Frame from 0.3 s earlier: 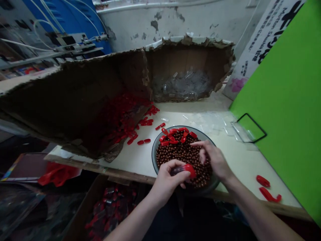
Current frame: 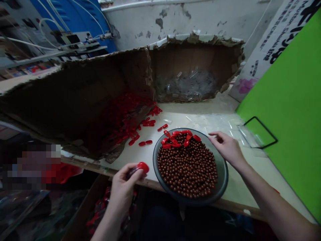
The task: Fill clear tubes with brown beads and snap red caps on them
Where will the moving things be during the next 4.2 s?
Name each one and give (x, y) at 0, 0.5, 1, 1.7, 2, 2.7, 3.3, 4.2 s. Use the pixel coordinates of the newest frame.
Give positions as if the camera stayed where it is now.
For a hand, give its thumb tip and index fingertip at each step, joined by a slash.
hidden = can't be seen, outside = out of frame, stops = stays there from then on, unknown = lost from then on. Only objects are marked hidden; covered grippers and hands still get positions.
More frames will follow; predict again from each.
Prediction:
red cap: (197, 139) (196, 136) (189, 153) (188, 161) (188, 161) (188, 161) hidden hidden
clear plastic tube: hidden hidden hidden hidden (220, 144) (205, 155) (191, 165) (195, 173)
right hand: (210, 137)/(209, 135) (196, 139)/(196, 138) (189, 159)/(188, 153) unknown

